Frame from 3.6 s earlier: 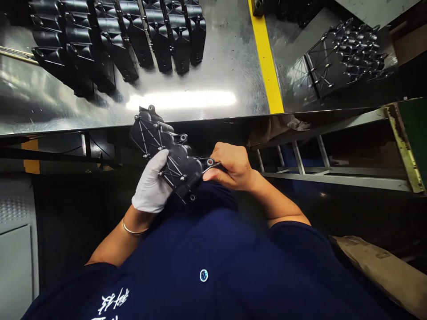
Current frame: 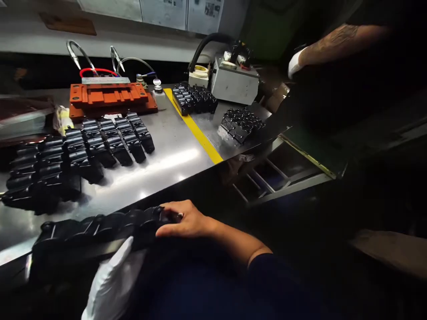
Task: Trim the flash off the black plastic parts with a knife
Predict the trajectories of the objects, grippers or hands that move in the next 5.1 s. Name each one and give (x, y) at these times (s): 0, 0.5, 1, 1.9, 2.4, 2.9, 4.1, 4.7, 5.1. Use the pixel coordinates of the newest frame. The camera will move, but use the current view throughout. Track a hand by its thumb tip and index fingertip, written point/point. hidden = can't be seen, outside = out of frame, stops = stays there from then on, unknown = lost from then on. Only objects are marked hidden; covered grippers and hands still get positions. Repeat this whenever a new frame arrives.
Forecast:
black plastic ribbed part: (97, 244) (113, 238) (123, 234) (137, 237) (153, 237) (160, 241) (150, 235) (148, 235) (141, 236)
slim trimming knife: (179, 216) (184, 202) (205, 201) (179, 225) (191, 202) (192, 202) (177, 219) (180, 220) (183, 219)
right hand: (161, 230)/(159, 212) (164, 217)/(168, 217) (182, 202)/(186, 201) (165, 249)/(180, 228) (171, 219)/(177, 216) (176, 228)/(189, 224) (171, 220)/(169, 224) (175, 226)/(172, 228) (172, 223)/(168, 224)

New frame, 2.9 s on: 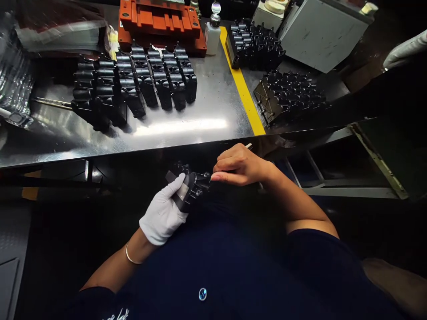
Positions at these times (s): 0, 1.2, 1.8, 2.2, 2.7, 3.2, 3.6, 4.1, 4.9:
black plastic ribbed part: (188, 186) (181, 178) (178, 177) (173, 176) (155, 173) (142, 173) (156, 175) (155, 176) (183, 183)
slim trimming knife: (230, 161) (210, 171) (213, 174) (215, 174) (212, 177) (211, 183) (216, 165) (224, 176) (233, 172)
left hand: (183, 179)/(185, 172) (173, 173)/(175, 167) (176, 178)/(181, 169) (175, 178)/(179, 171) (178, 177)/(168, 163) (183, 181)/(172, 167) (183, 178)/(173, 163) (184, 178)/(179, 173) (193, 186)/(195, 190)
right hand: (210, 178)/(219, 181) (207, 170)/(201, 174) (207, 177)/(202, 178) (204, 174)/(199, 174) (209, 177)/(202, 183) (205, 183)/(203, 192) (209, 167)/(209, 164) (204, 175)/(204, 180) (209, 211)/(224, 191)

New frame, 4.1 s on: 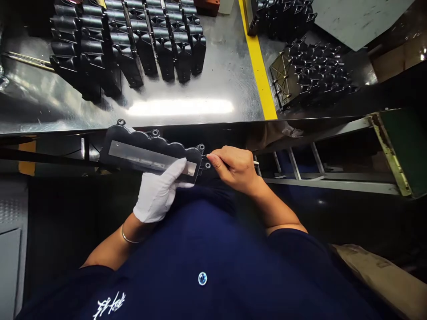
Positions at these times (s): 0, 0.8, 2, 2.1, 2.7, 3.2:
black plastic ribbed part: (153, 155) (184, 165) (200, 145) (188, 152) (193, 179) (191, 174)
slim trimming knife: (230, 160) (242, 156) (226, 152) (224, 152) (215, 155) (209, 157)
left hand: (186, 159)/(181, 154) (195, 169)/(198, 173) (188, 151)/(191, 151) (177, 139)/(181, 150) (199, 156)/(189, 170) (189, 150)/(184, 163)
right hand: (209, 157)/(208, 163) (212, 196)/(229, 176) (202, 160)/(203, 133) (202, 155)/(197, 146) (201, 155)/(201, 156) (206, 156)/(208, 168)

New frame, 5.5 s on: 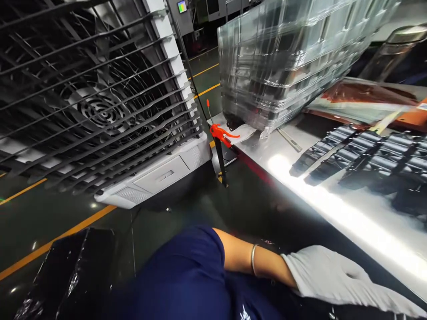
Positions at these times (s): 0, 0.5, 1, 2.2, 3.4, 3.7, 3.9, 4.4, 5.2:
black plastic ribbed part: hidden hidden outside (331, 308) (340, 313) outside outside outside (387, 309)

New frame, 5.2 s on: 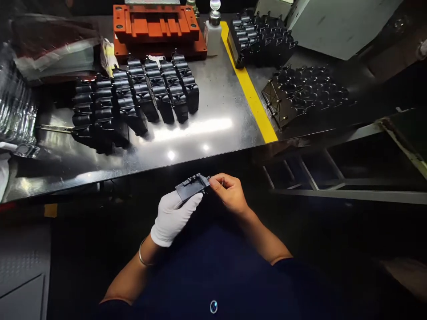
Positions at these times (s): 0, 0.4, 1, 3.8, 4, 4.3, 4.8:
black plastic ribbed part: (192, 188) (191, 188) (181, 186) (200, 81) stops
slim trimming knife: hidden hidden hidden (287, 133) (241, 157) (226, 119) (224, 139)
black plastic ribbed part: (279, 100) (279, 100) (279, 100) (267, 119) (216, 137) (192, 157) (189, 171)
left hand: (201, 196)/(203, 186) (200, 194)/(201, 186) (182, 187)/(184, 184) unknown
right hand: (208, 180)/(208, 187) (208, 180)/(208, 187) (208, 183)/(197, 183) (274, 133)/(276, 129) (232, 152)/(234, 151) (222, 124)/(220, 120) (197, 137)/(203, 141)

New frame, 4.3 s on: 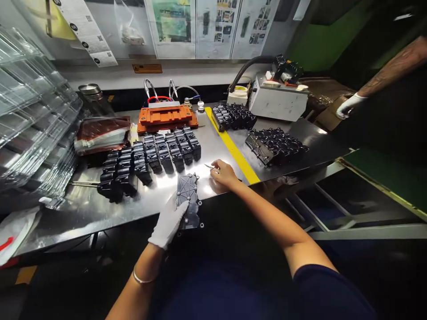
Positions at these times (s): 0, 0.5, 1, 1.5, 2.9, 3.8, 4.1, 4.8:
slim trimming knife: (213, 168) (213, 184) (211, 180) (214, 187) (210, 187) (218, 191) (217, 196) (216, 200)
black plastic ribbed part: (188, 201) (181, 213) (179, 212) (178, 212) hidden (179, 211) stops
left hand: (190, 198)/(187, 189) (181, 211)/(180, 200) (180, 211)/(181, 202) (177, 214)/(171, 202) unknown
right hand: (211, 172)/(209, 169) (191, 183)/(197, 187) (190, 181)/(198, 184) (193, 187)/(199, 190) (188, 199)/(197, 197) (193, 196)/(204, 199) (194, 196)/(205, 200) (196, 198)/(204, 204)

